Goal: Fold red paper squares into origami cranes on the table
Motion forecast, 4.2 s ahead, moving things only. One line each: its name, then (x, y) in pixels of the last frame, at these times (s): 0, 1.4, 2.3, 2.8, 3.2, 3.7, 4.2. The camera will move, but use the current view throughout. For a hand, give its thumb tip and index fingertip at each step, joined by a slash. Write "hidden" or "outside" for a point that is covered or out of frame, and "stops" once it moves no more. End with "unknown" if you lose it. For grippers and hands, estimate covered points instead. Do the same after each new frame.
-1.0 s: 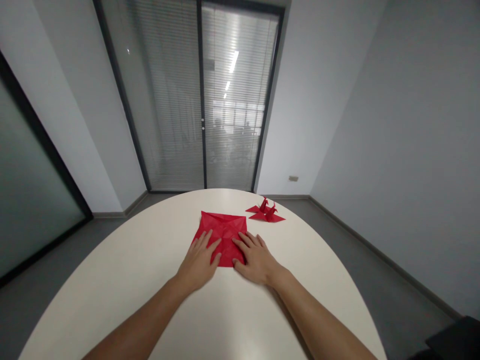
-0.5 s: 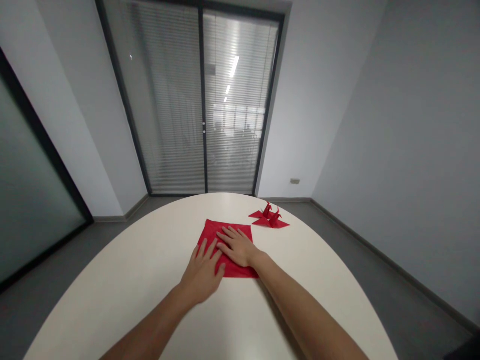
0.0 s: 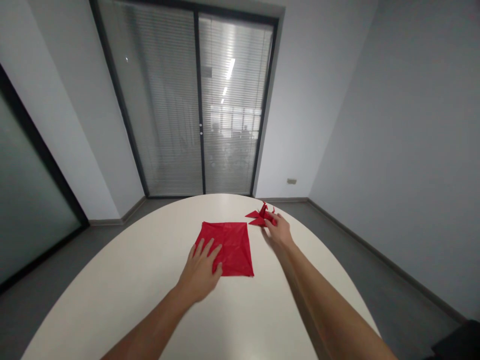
red origami paper crane: hidden (235, 281) (231, 266) (234, 266) (234, 280) (239, 287) (236, 295)
left hand: (218, 263)/(221, 245) (239, 276)/(237, 270) (232, 271)/(229, 264) (233, 271)/(227, 267) (232, 270)/(229, 270) (240, 282)/(239, 282) (241, 282)/(234, 282)

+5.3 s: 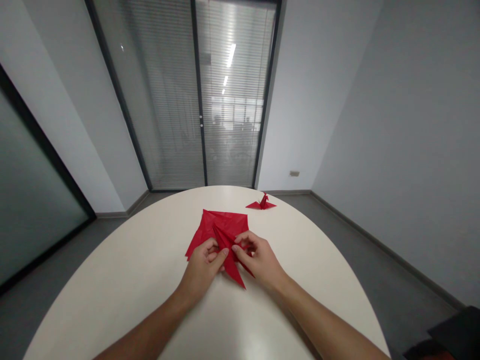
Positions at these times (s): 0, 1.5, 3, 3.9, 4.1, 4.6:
red origami paper crane: (230, 255) (233, 255) (221, 250) (232, 246) (230, 239) (226, 239)
left hand: (233, 249)/(224, 254) (226, 244)/(226, 240) (200, 229)/(209, 221) (215, 235)/(217, 228) (213, 236)/(210, 232) (206, 237)/(205, 228)
right hand: (233, 246)/(234, 244) (254, 228)/(254, 227) (257, 224)/(248, 217) (253, 233)/(250, 221) (254, 238)/(251, 222) (253, 229)/(249, 219)

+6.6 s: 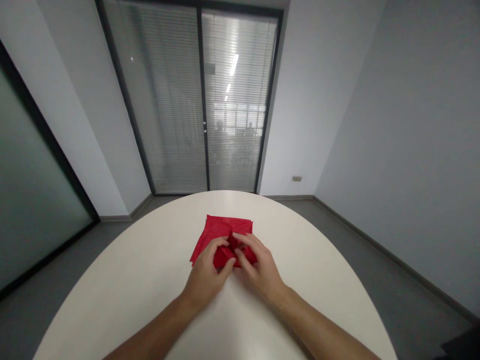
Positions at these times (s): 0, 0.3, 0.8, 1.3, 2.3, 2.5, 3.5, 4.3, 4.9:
red origami paper crane: (232, 254) (237, 251) (243, 253) (239, 246) (237, 255) (241, 262) (238, 262) (239, 259) (237, 257)
left hand: (229, 257)/(229, 243) (231, 261)/(231, 254) (230, 257)/(231, 258) (228, 249)/(234, 250) (228, 252)/(231, 258) (231, 261)/(231, 267) (233, 255)/(229, 262) stops
right hand: (239, 252)/(232, 235) (242, 248)/(239, 244) (246, 242)/(241, 248) (234, 258)/(240, 258) (239, 252)/(242, 246) (241, 251)/(242, 248) (234, 269)/(237, 246) (244, 246)/(242, 247) (240, 255)/(236, 241)

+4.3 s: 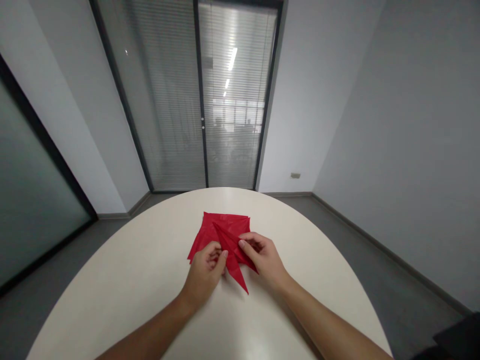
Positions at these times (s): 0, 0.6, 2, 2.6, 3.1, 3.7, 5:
red origami paper crane: (232, 255) (229, 253) (235, 263) (237, 259) (240, 267) (232, 264) (232, 256)
left hand: (228, 251)/(226, 257) (226, 251)/(223, 258) (226, 253)/(230, 260) (234, 267)/(226, 269) (225, 265)/(229, 274) (226, 262)/(227, 264) (232, 254)/(227, 241)
right hand: (239, 241)/(236, 243) (235, 251)/(230, 236) (233, 259)/(236, 255) (235, 261)/(238, 255) (236, 276)/(247, 265) (235, 273)/(235, 262) (236, 252)/(240, 241)

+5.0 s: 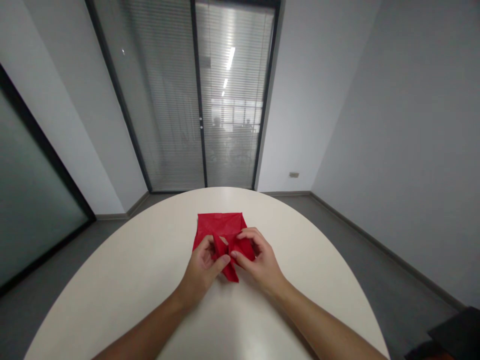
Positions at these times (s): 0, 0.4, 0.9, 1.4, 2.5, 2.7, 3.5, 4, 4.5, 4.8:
red origami paper crane: (229, 255) (232, 256) (229, 254) (233, 261) (224, 252) (223, 252) (223, 254) (229, 251) (228, 242) (227, 242)
left hand: (229, 254)/(225, 241) (226, 246)/(226, 241) (219, 239)/(219, 235) (224, 245)/(228, 245) (222, 250)/(213, 238) (219, 251)/(214, 238) (223, 248)/(217, 234) (227, 256)/(223, 230) (215, 243)/(225, 238) (221, 246)/(229, 244)
right hand: (233, 251)/(237, 240) (241, 246)/(244, 231) (231, 255)/(231, 237) (244, 246)/(239, 249) (236, 256)/(230, 245) (231, 257)/(229, 249) (235, 256)/(231, 262) (246, 239)/(243, 238) (245, 239)/(243, 240) (242, 241)/(243, 239)

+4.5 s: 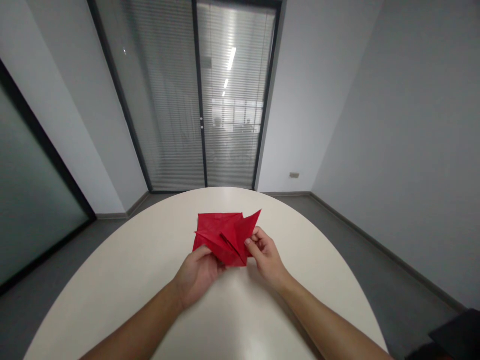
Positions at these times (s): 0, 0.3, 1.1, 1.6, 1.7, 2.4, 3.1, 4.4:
left hand: (216, 243)/(226, 237) (221, 245)/(230, 243) (227, 248)/(226, 235) (221, 246)/(221, 247) (219, 245)/(218, 244) (215, 242)/(215, 241) (210, 240)/(212, 243) (203, 238)/(198, 233)
right hand: (245, 238)/(244, 239) (243, 241)/(243, 239) (248, 234)/(244, 234) (243, 232)/(240, 226) (243, 232)/(240, 223) (247, 228)/(247, 223) (241, 236)/(238, 230) (244, 238)/(242, 232)

